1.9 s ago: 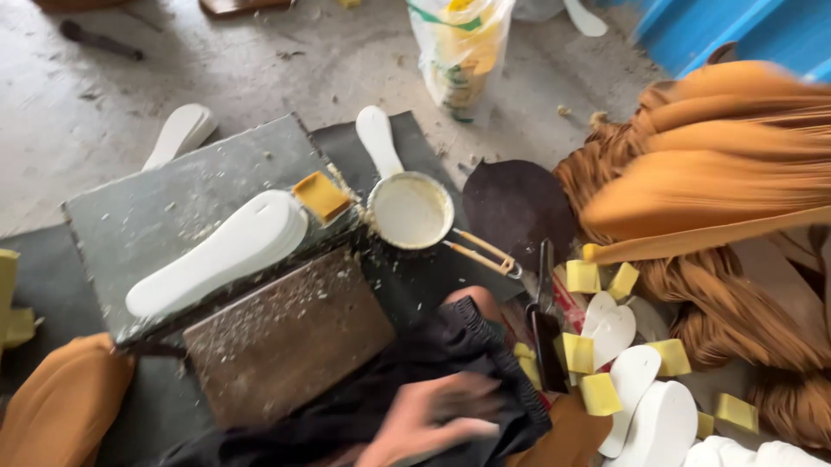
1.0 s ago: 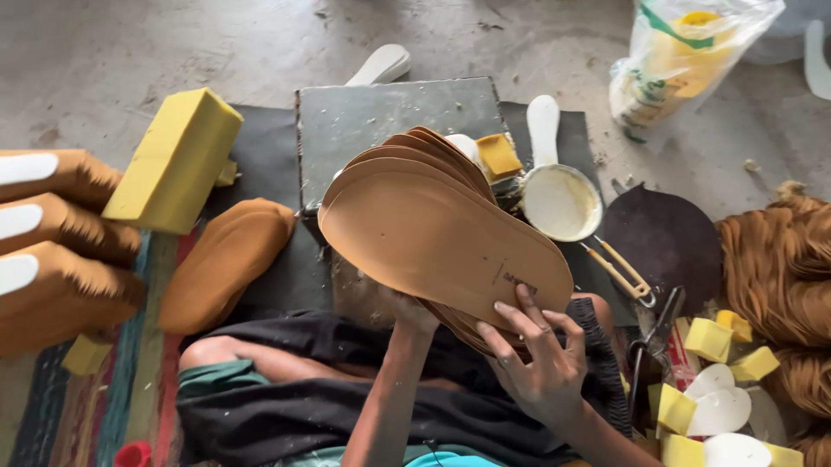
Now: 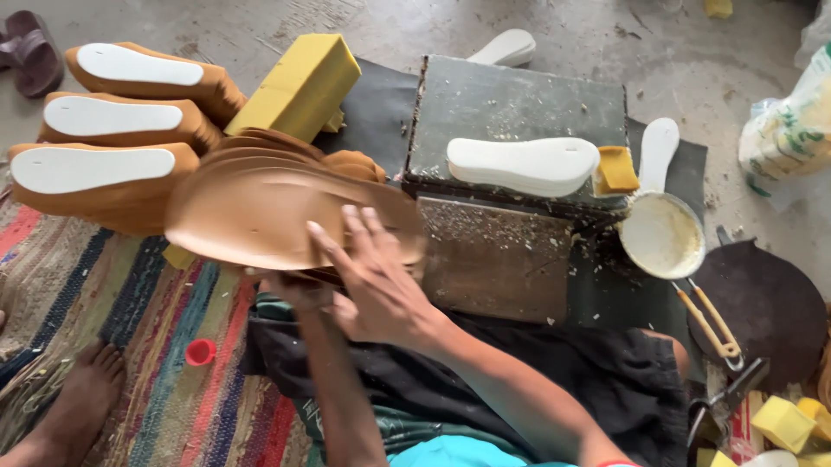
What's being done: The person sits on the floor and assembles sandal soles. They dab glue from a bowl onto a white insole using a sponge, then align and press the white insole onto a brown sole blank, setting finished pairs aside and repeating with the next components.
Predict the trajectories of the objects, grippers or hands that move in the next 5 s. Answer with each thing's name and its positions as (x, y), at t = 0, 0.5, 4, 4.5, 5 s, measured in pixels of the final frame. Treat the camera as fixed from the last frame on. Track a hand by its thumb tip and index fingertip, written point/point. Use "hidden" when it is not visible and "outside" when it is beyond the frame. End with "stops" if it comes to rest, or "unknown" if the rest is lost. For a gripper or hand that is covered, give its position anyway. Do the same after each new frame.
stack of brown sole blanks: (293, 208) (301, 190) (284, 211) stops
left hand: (383, 215)/(310, 175) (353, 223)/(323, 155) (316, 297)/(307, 286) (315, 278)/(315, 269) (273, 375)/(281, 354)
right hand: (341, 305)/(318, 223) (373, 261)/(374, 245) unknown

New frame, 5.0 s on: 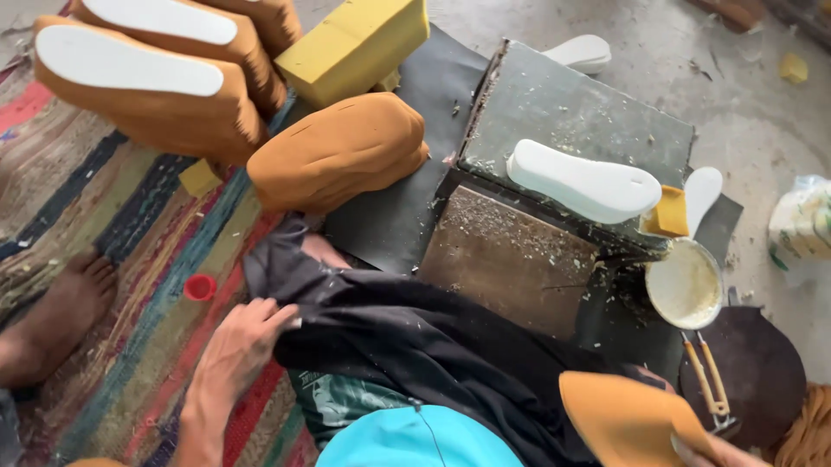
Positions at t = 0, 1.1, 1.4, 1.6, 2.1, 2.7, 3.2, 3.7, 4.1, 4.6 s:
brown sole blank: hidden (354, 139) (332, 151) (332, 151) (332, 151) (332, 151) (332, 151) (332, 151) (332, 151) (325, 146)
left hand: (283, 328)/(295, 308) (283, 151)/(285, 120) (279, 169)/(272, 145) (345, 298)/(353, 263) (369, 343)/(389, 303) (396, 313)/(392, 257) (398, 312)/(401, 267) (413, 324)/(426, 308) (267, 165)/(256, 157) (269, 160)/(269, 152)

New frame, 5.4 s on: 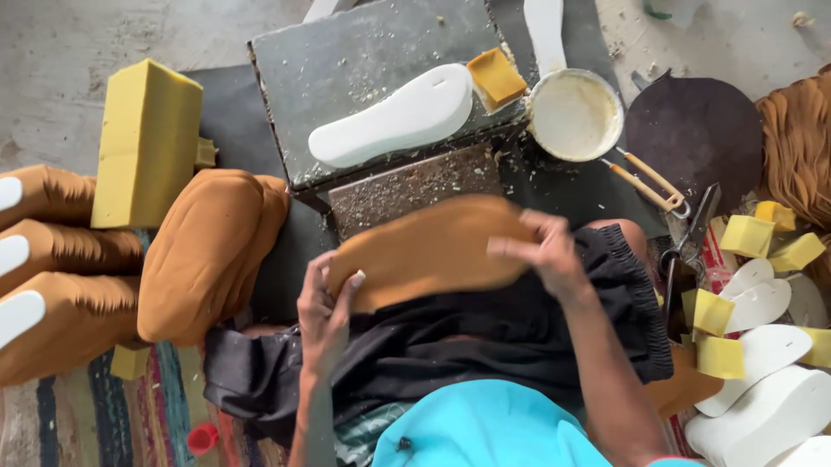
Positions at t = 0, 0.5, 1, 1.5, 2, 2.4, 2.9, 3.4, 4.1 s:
brown sole blank: (431, 250) (426, 203) (424, 206) (418, 218) stops
yellow glue sponge: (495, 78) (495, 78) (495, 78) (501, 46) (590, 82) (596, 75) (407, 77) (478, 38) (428, 131)
left hand: (352, 273)/(341, 255) (349, 234)/(338, 217) (355, 235)/(343, 229) (368, 165)/(314, 78) (356, 163)/(345, 121) (340, 160)/(348, 132) (331, 164)/(339, 138) (349, 149)/(337, 144) (356, 139)/(362, 98)
right hand: (495, 249)/(493, 229) (490, 193)/(488, 179) (485, 194)/(499, 185) (495, 70)/(517, 43) (584, 106)/(593, 83) (602, 92)/(611, 73) (432, 115)/(426, 93) (475, 75)/(477, 52) (419, 170)/(424, 140)

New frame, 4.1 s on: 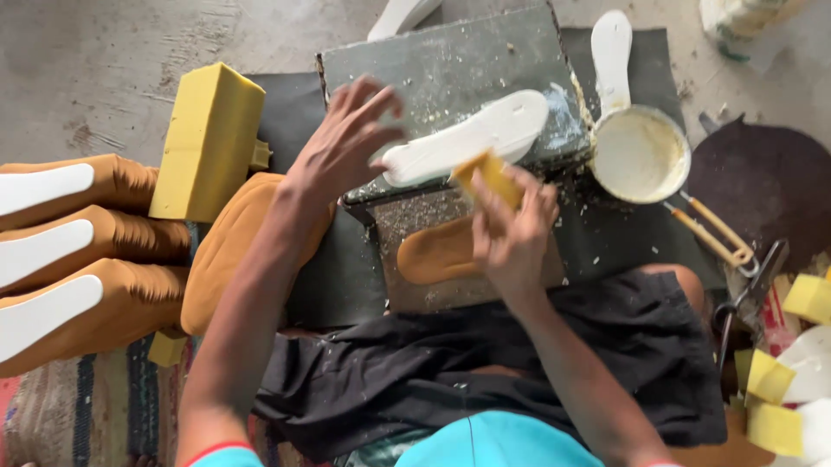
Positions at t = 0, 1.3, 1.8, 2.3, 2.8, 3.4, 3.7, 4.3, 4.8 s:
brown sole blank: hidden hidden hidden hidden hidden hidden (228, 244) (442, 338) (465, 248)
white insole: (465, 139) (434, 291) (462, 241) (463, 252) (468, 249) (455, 251) (455, 251) (455, 251) hidden
yellow glue sponge: (486, 180) (488, 131) stops
left hand: (402, 172)/(413, 134) (358, 306)/(353, 305) (394, 265)/(379, 258) (409, 263)/(389, 259) (418, 263)/(397, 253) (232, 225)/(208, 217) (215, 239)/(212, 239) (398, 361)/(408, 314) (396, 273)/(393, 252)
right hand: (466, 210)/(474, 183) (505, 267)/(510, 247) (522, 231)/(538, 217) (517, 257)/(512, 254) (502, 279)/(477, 246) (596, 262)/(584, 269) (528, 285)/(537, 293) (487, 333)/(477, 306) (527, 246)/(527, 235)

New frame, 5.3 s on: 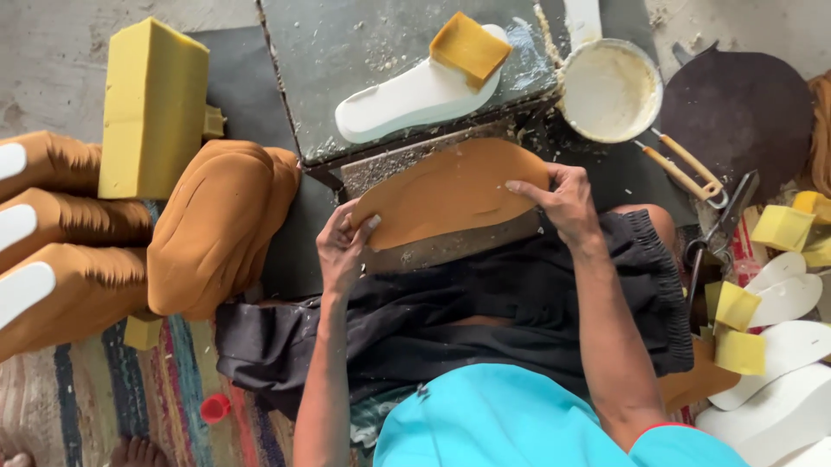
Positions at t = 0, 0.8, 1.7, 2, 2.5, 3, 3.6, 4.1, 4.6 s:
white insole: (414, 96) (414, 96) (414, 96) (414, 96) (414, 96) (414, 96) (414, 96) (414, 96) (414, 66)
yellow glue sponge: (469, 49) (469, 49) (469, 49) (614, 24) (613, 25) outside (440, 44) (456, 86) (559, 33)
left hand: (375, 219)/(366, 199) (371, 212)/(362, 211) (390, 140)/(380, 114) (356, 123)/(350, 106) (353, 123)/(348, 104) (345, 126)/(366, 110) (494, 31)/outside (352, 101)/(366, 62) (334, 103)/(331, 93)
right hand: (511, 185)/(513, 171) (490, 187)/(501, 173) (503, 70)/(534, 38) (600, 59)/(624, 34) (594, 65)/(605, 35) (494, 48)/(490, 19) (427, 75)/(434, 46) (446, 136)/(441, 90) (551, 61)/(565, 19)

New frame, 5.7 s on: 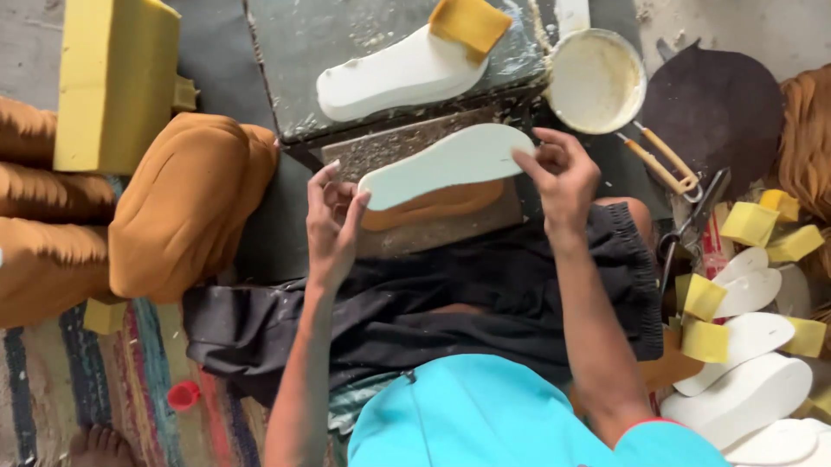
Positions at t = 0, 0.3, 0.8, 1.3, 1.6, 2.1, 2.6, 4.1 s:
brown sole blank: hidden hidden hidden hidden hidden hidden (189, 187) (442, 178)
white insole: (448, 165) (432, 175) (434, 182) (434, 180) (440, 178) (444, 174) (444, 174) hidden
left hand: (355, 205)/(330, 174) (350, 209)/(328, 183) (367, 203)/(347, 188) (378, 198)/(355, 187) (383, 195)/(361, 182) (200, 215)/(206, 219) (140, 249)/(126, 256) (352, 199)/(344, 182)
right hand: (515, 157)/(529, 140) (502, 166)/(512, 147) (492, 169)/(508, 154) (488, 198)/(479, 188) (479, 209)/(446, 177) (470, 254)/(468, 255) (436, 340)/(423, 326) (499, 162)/(508, 144)

